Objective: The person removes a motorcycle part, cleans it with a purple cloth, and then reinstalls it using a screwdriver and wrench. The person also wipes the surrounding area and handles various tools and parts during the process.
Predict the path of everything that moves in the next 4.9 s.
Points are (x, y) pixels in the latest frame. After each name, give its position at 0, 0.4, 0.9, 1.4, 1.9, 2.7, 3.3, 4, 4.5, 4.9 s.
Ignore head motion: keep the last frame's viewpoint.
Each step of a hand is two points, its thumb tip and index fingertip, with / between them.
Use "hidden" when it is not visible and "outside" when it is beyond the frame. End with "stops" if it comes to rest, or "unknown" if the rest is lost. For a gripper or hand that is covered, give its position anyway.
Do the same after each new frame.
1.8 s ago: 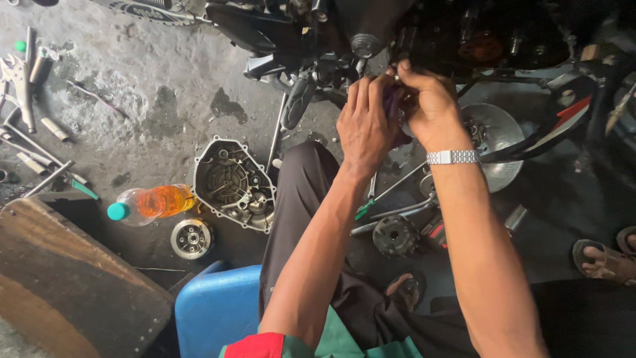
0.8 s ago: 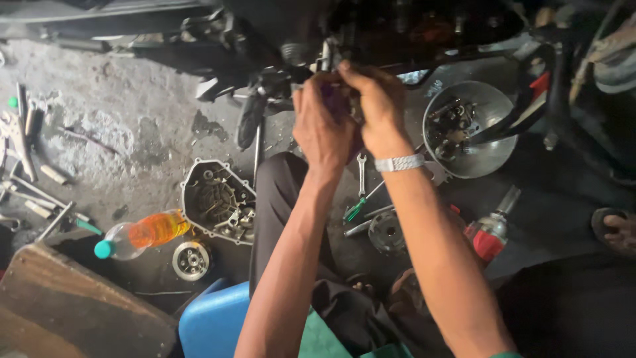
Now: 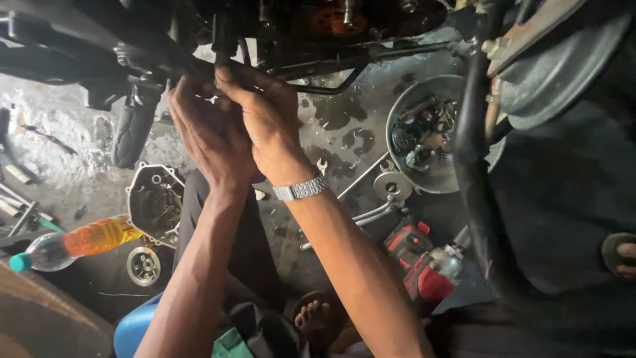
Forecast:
purple cloth: (235, 134) (238, 142) (228, 127) (220, 110) (224, 105) (230, 99) (222, 107) (216, 111) (232, 134) (244, 151)
metal engine shaft: (217, 85) (221, 80) (222, 75) (239, 78) (237, 75) (237, 75) (240, 72) hidden hidden (214, 68)
left hand: (226, 105)/(192, 82) (220, 99)/(190, 72) (220, 96)/(189, 67) (221, 94)/(196, 73) (231, 99)/(197, 74) (233, 96)/(198, 67) (218, 93)/(197, 72) (221, 85)/(201, 75) (225, 87)/(185, 71) (222, 86)/(193, 69)
right hand: (219, 77)/(218, 70) (228, 74)/(218, 69) (239, 67)/(233, 65) (262, 60)/(251, 64) (254, 53)/(250, 60) (246, 57)/(240, 60) (263, 63)/(260, 56) (228, 62)/(227, 59) (215, 60)/(209, 63) (223, 62)/(215, 59)

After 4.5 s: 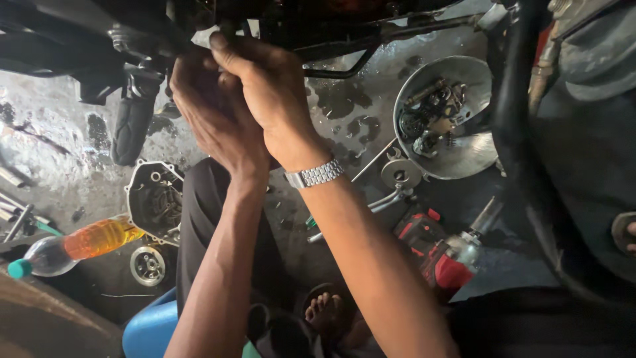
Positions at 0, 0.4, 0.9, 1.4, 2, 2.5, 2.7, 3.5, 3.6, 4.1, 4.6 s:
purple cloth: (239, 125) (252, 143) (268, 164) hidden hidden hidden hidden (226, 98) (221, 97) (242, 126) (226, 118)
metal engine shaft: hidden (215, 54) hidden hidden (230, 63) (240, 67) (244, 66) (238, 63) (237, 61) (233, 61) hidden
left hand: (228, 74)/(184, 58) (225, 74)/(193, 55) (223, 78)/(200, 47) (230, 78)/(198, 53) (228, 80)/(200, 58) (239, 84)/(210, 63) (241, 85)/(214, 63) (234, 82)/(197, 56) (231, 82)/(201, 60) (225, 77)/(193, 58) (217, 72)/(200, 63)
right hand: (217, 44)/(210, 48) (225, 47)/(215, 44) (227, 45)/(220, 42) (223, 53)/(215, 55) (234, 51)/(228, 60) (246, 52)/(240, 56) (250, 49)/(241, 54) (251, 53)/(244, 53) (249, 50)/(243, 48) (248, 58)/(236, 62) (225, 54)/(216, 50)

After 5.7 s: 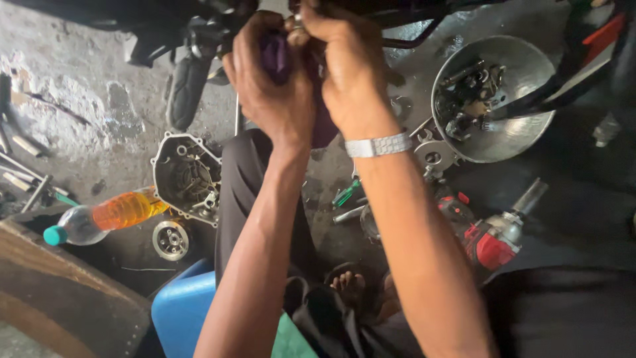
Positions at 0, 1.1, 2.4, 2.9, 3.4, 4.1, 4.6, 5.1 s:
purple cloth: (303, 85) (318, 93) (319, 82) (322, 85) (323, 85) (323, 89) (331, 89) (330, 94)
green-handled screwdriver: (350, 191) (375, 160) (271, 103) (228, 93) (262, 103) (296, 136) (287, 155) (298, 158)
metal engine shaft: (297, 23) (305, 14) stops
left hand: (295, 36)/(271, 18) (303, 37)/(287, 18) (303, 47)/(293, 16) (304, 45)/(295, 20) (304, 44)/(295, 15) (307, 33)/(301, 24) (302, 45)/(296, 21) (304, 41)/(294, 26)
right hand: (304, 9)/(304, 9) (345, 169)/(362, 168) (342, 194)/(351, 126) (337, 196)/(331, 104) (351, 211)/(340, 114) (315, 176)/(338, 117) (291, 172)/(288, 167) (292, 172)/(302, 192)

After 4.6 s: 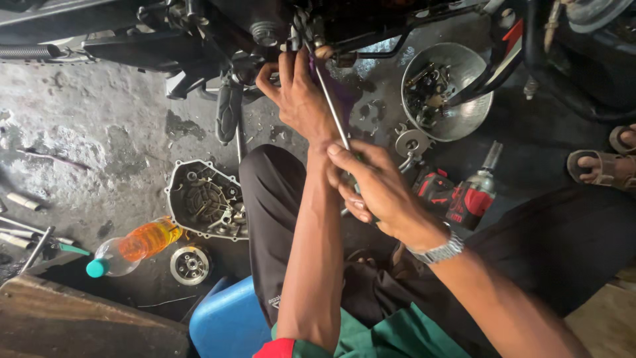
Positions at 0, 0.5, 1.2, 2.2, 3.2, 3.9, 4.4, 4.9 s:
purple cloth: (339, 94) (340, 97) (338, 101) (340, 99) (333, 108) stops
green-handled screwdriver: (341, 134) (338, 140) (330, 139) (353, 131) (321, 129) (313, 121) stops
left hand: (313, 65)/(307, 48) (317, 61)/(308, 51) (311, 63)/(307, 49) (314, 64)/(301, 35) (315, 59)/(298, 45) (309, 65)/(309, 48) (310, 63)/(319, 50) (317, 62)/(311, 33)
right hand: (336, 152)/(328, 152) (332, 155)/(336, 173) (337, 163)/(328, 179) (362, 152)/(339, 140) (325, 137)/(320, 159) (325, 132)/(316, 155) stops

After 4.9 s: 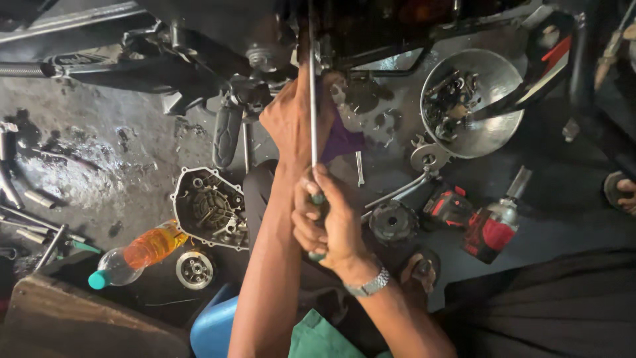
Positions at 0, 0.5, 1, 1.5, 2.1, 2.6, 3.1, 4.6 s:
purple cloth: (341, 136) (336, 134) (334, 131) (333, 140) (333, 136) (326, 103) (346, 173) (368, 192)
green-handled screwdriver: (314, 151) (294, 154) (345, 157) (374, 197) (360, 221) stops
metal engine shaft: (326, 62) (325, 59) (326, 60) (326, 60) (327, 74) (323, 57) (325, 62) (325, 62)
left hand: (325, 81)/(318, 52) (329, 72)/(313, 57) (325, 74)/(310, 52) (336, 71)/(309, 45) (317, 79)/(305, 69) (319, 88)/(310, 73) (341, 133)/(325, 127) (351, 176)/(353, 169)
right hand: (323, 166)/(314, 191) (301, 166)/(291, 191) (361, 158)/(348, 180) (365, 220)/(366, 219) (343, 54)/(338, 72) (327, 47)/(319, 67) (386, 193)/(373, 195) (383, 190)/(392, 202)

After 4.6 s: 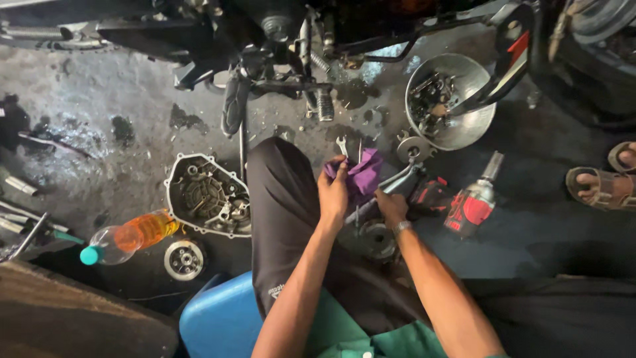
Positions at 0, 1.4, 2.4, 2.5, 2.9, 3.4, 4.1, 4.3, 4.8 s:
purple cloth: (360, 175) (350, 176) (355, 178) (357, 178) (356, 178) (356, 179) (349, 188) (352, 191) (358, 192)
metal hammer: (386, 192) (396, 104) (382, 91) (384, 87) (386, 83) (390, 81) (376, 171) stops
left hand: (344, 159)/(346, 154) (328, 144)/(328, 140) (332, 145)/(331, 139) (333, 145)/(332, 140) (333, 145)/(333, 140) (335, 144)/(335, 140) (320, 146)/(328, 145) (326, 146)/(336, 146) (337, 149)/(341, 151)
right hand: (372, 178)/(380, 191) (408, 114)/(436, 99) (400, 101)/(429, 87) (401, 98)/(431, 86) (403, 97)/(434, 84) (407, 94)/(438, 79) (378, 182)/(385, 183) (379, 179)/(387, 170) (377, 209)/(369, 198)

